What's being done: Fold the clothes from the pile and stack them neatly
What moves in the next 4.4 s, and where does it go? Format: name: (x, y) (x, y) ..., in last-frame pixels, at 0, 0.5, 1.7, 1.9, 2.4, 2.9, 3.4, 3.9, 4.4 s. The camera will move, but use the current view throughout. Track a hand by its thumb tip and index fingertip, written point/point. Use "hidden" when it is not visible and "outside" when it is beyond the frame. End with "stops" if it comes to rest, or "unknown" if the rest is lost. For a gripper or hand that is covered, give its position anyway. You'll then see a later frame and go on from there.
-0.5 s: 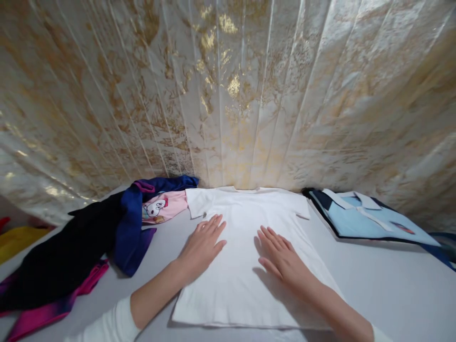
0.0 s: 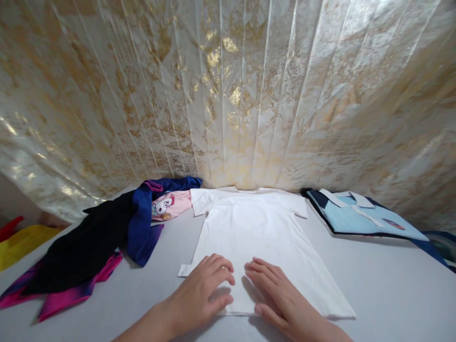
white T-shirt with pink cartoon print: (253, 243) (253, 244) (256, 249) (254, 249) (251, 249) (251, 261) (248, 262) (247, 251) (249, 253)
left hand: (229, 296)/(234, 286) (221, 302)/(223, 311) (202, 302)/(213, 267) (193, 298)/(203, 264) (244, 292)/(253, 263) (247, 337)/(259, 296) (251, 260)/(246, 237) (244, 219)/(243, 208) (220, 205)/(218, 197)
right hand: (255, 306)/(244, 278) (241, 310)/(237, 310) (235, 325)/(235, 335) (255, 297)/(246, 303) (278, 288)/(270, 254) outside/(283, 287) (250, 252)/(248, 232) (245, 214)/(245, 205) (277, 207)/(277, 200)

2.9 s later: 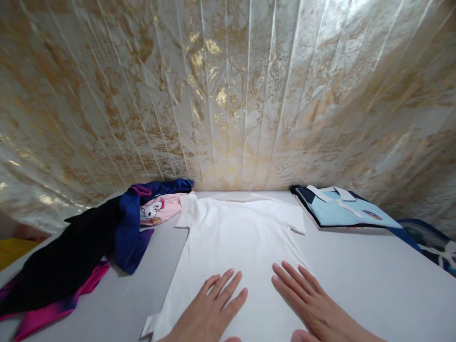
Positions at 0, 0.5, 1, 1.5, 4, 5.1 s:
white T-shirt with pink cartoon print: (242, 261) (240, 263) (240, 252) (241, 253) (242, 243) (248, 242)
left hand: (240, 337)/(250, 295) (242, 261)/(238, 238) (236, 220)/(235, 209) (212, 208)/(210, 199) (185, 280)/(195, 254) (219, 215)/(220, 205)
right hand: outside/(273, 284) (242, 252)/(240, 233) (237, 215)/(236, 207) (268, 206)/(268, 199) (201, 207)/(206, 199) (235, 210)/(237, 199)

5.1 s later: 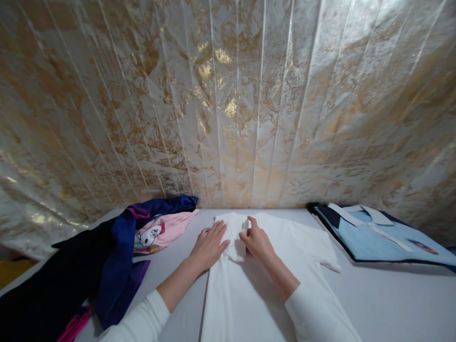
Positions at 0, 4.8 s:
right hand: (245, 235)/(248, 220) (281, 234)/(274, 221)

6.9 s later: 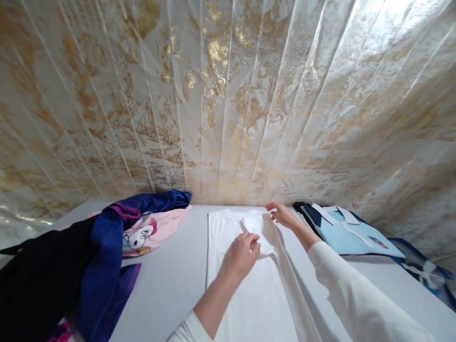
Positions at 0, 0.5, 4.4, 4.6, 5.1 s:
white T-shirt with pink cartoon print: (251, 277) (252, 277) (256, 297) stops
left hand: (257, 244)/(260, 241) (259, 245)/(264, 249) (285, 298)/(295, 296) outside outside
right hand: (262, 211)/(263, 209) (255, 215)/(255, 211) outside (308, 285)/(293, 270) (272, 237)/(262, 226)

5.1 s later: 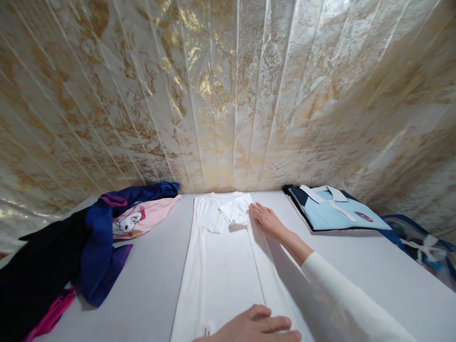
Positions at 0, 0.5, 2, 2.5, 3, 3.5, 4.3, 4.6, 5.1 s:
white T-shirt with pink cartoon print: (228, 264) (226, 249) (231, 278) stops
left hand: outside (230, 244)/(234, 247) (244, 239)/(235, 218) (216, 218)/(215, 206) (213, 214)/(211, 203) (208, 270)/(207, 246) (217, 324)/(227, 288) outside/(248, 312) (180, 314)/(193, 305)
right hand: (255, 218)/(246, 209) (234, 225)/(226, 217) (238, 209)/(241, 198) (235, 206)/(240, 195) (234, 207)/(238, 197) (246, 260)/(247, 236) (248, 281)/(245, 256) (247, 281)/(246, 255) outside

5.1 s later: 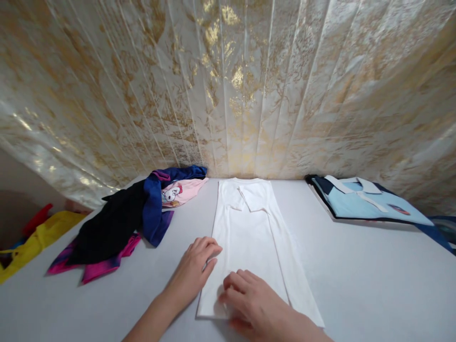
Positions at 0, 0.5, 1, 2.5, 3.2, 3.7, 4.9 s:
white T-shirt with pink cartoon print: (254, 245) (254, 247) (255, 248) (254, 248) (253, 251) (251, 249) (251, 222)
left hand: (214, 259)/(223, 255) (212, 279)/(217, 284) (205, 313)/(211, 322) (209, 314)/(215, 320) (202, 323)/(211, 325) (220, 276)/(228, 255) (282, 266)/(281, 267)
right hand: (233, 321)/(221, 308) (230, 310)/(216, 308) (229, 308)/(213, 309) (235, 315)/(233, 322) (229, 314)/(221, 322) (253, 280)/(237, 276) (290, 249)/(288, 255)

